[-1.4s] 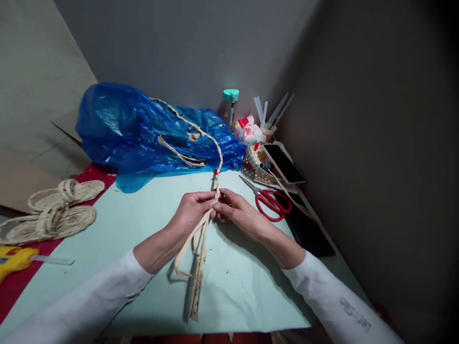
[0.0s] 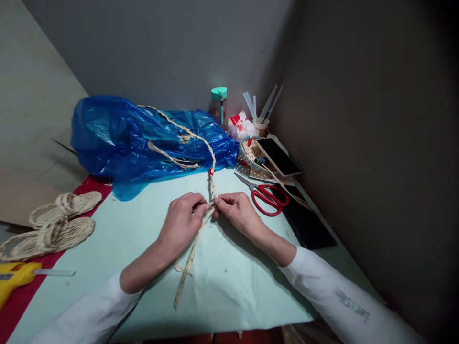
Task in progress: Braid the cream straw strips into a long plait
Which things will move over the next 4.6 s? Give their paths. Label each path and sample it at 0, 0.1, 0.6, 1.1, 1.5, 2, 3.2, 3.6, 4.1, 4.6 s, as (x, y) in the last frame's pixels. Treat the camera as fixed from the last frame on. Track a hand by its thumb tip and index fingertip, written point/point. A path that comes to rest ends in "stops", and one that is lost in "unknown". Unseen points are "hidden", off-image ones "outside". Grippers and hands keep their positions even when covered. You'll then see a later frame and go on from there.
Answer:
narrow cream straw strip: (281, 185) (281, 185) (281, 185) (281, 185) (281, 185) (281, 185) (281, 185) (276, 170) (249, 240) (249, 244)
left hand: (208, 205)/(208, 214) (210, 208)/(210, 220) (209, 195)/(211, 196) (223, 204)/(218, 205) (219, 201)/(216, 206) (217, 203)/(215, 207) (217, 202)/(216, 208) (216, 202)/(215, 208) (216, 204)/(216, 207) (216, 202)/(219, 206)
right hand: (216, 200)/(216, 217) (215, 199)/(214, 215) (219, 200)/(217, 204) (220, 206)/(217, 205) (221, 208)/(223, 220) (222, 208)/(230, 223) (240, 215)/(244, 222) (279, 178)/(280, 179) (222, 212)/(227, 223) (223, 210)/(229, 218)

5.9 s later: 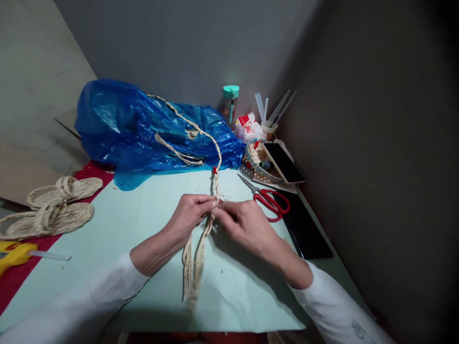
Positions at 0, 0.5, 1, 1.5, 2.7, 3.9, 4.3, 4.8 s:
left hand: (221, 205)/(223, 206) (219, 208)/(222, 204) (215, 209)/(214, 216) (228, 220)/(227, 233) (223, 208)/(222, 220) (218, 209)/(217, 220) (221, 222)/(222, 231) (223, 201)/(224, 200)
right hand: (218, 208)/(221, 217) (214, 205)/(214, 211) (221, 204)/(223, 222) (222, 205)/(220, 214) (229, 212)/(229, 219) (221, 209)/(230, 224) (220, 209)/(220, 226) (220, 208)/(221, 222)

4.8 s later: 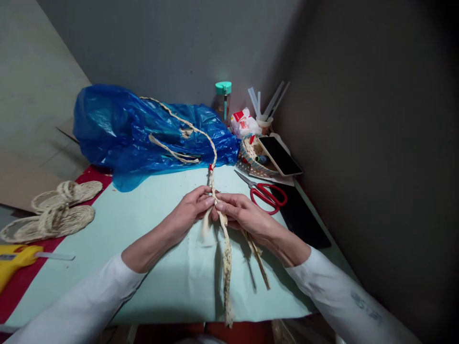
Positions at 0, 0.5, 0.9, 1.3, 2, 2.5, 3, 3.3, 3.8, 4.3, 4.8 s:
cream straw plait: (212, 181) (211, 182) (209, 180) (208, 180) (211, 181) (210, 180) (205, 174) (204, 175) (206, 177) stops
red-handled scissors: (261, 192) (261, 192) (261, 192) (261, 192) (261, 192) (256, 189) (249, 201) (237, 215) (236, 221) (257, 198) (253, 196)
left hand: (217, 197)/(218, 195) (218, 206)/(216, 213) (213, 202)/(216, 210) (214, 204)/(214, 208) (215, 206)/(207, 218) (214, 203)/(207, 216) (206, 195)/(205, 199) (208, 201)/(206, 199) (214, 204)/(210, 207) (215, 204)/(216, 210) (212, 209)/(210, 222)
right hand: (213, 203)/(215, 217) (224, 206)/(228, 211) (215, 232)/(210, 226) (215, 214)/(223, 222) (233, 208)/(228, 214) (262, 194)/(265, 192) (236, 214)/(237, 192) (227, 224)/(230, 213) (235, 220)/(235, 229) (253, 199)/(260, 202) (231, 190)/(225, 193)

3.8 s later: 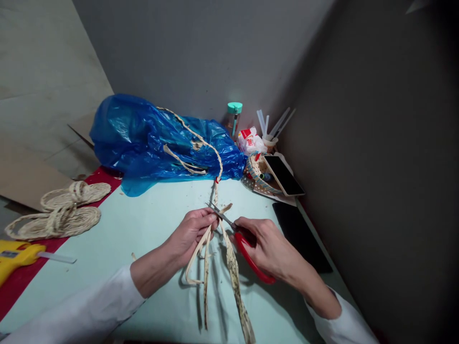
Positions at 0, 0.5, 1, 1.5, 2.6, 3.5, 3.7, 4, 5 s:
cream straw plait: (216, 191) (217, 193) (216, 194) (219, 172) (215, 192) stops
red-handled scissors: (241, 237) (261, 215) (256, 211) stops
small straw offcut: (227, 207) (227, 207) (227, 207) (194, 174) (226, 158) hidden hidden hidden hidden
left hand: (222, 218)/(217, 220) (221, 218)/(222, 224) (218, 223)/(216, 235) (213, 227)/(211, 234) (217, 223)/(218, 233) stops
right hand: (241, 237)/(240, 245) (257, 216)/(264, 220) (237, 205)/(231, 207) (204, 185)/(198, 182) (234, 161)/(225, 162) (201, 148)/(203, 144) (200, 144)/(202, 145) (202, 140)/(202, 140) (198, 143)/(198, 137)

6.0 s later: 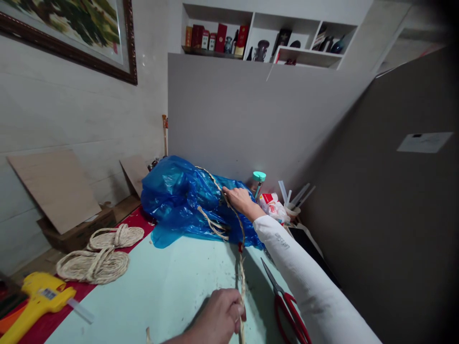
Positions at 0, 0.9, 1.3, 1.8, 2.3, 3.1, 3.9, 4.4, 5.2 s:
wide cream husk strip: hidden hidden hidden hidden hidden (239, 198) (227, 189) (231, 180) (257, 282)
left hand: (239, 312)/(241, 322) (239, 312)/(243, 322) (241, 311)/(241, 321) (239, 311)/(243, 322) (239, 312)/(242, 323) (239, 312)/(242, 323) (239, 314)/(242, 324) (238, 311)/(242, 322) (245, 305)/(242, 321)
right hand: (226, 201)/(227, 194) (224, 195)/(223, 191) (227, 204)/(228, 197) (228, 198)/(229, 198) (232, 199)/(228, 199) (257, 204)/(253, 203) (232, 202)/(238, 201) (231, 204)/(230, 203) (262, 301)/(262, 337)

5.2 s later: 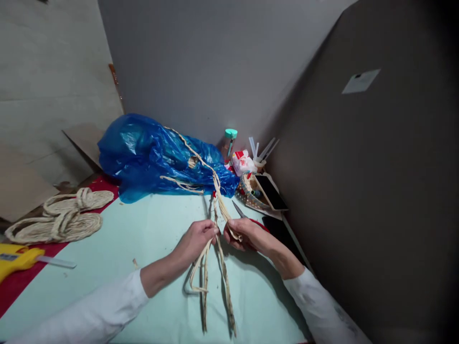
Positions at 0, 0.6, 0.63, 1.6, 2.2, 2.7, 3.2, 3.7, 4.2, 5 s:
wide cream husk strip: (224, 210) (225, 227) (226, 226) (227, 221) (231, 214) (227, 218) (225, 216) (223, 225) (226, 223) (226, 232)
left hand: (217, 229)/(215, 239) (223, 227)/(219, 232) (223, 227)/(220, 232) (227, 229)/(218, 233) (228, 231)/(219, 235) (225, 232)/(216, 238) (224, 227)/(216, 235) (225, 229)/(227, 227) (226, 228)/(223, 231) (226, 233)/(221, 234)
right hand: (228, 220)/(228, 242) (227, 243)/(238, 268) (227, 245)/(239, 269) (219, 243)/(220, 226) (226, 227)/(230, 219) (231, 228)/(230, 220) (227, 219)/(228, 221) (227, 219)/(229, 226) (231, 213)/(231, 221) (223, 235)/(222, 234)

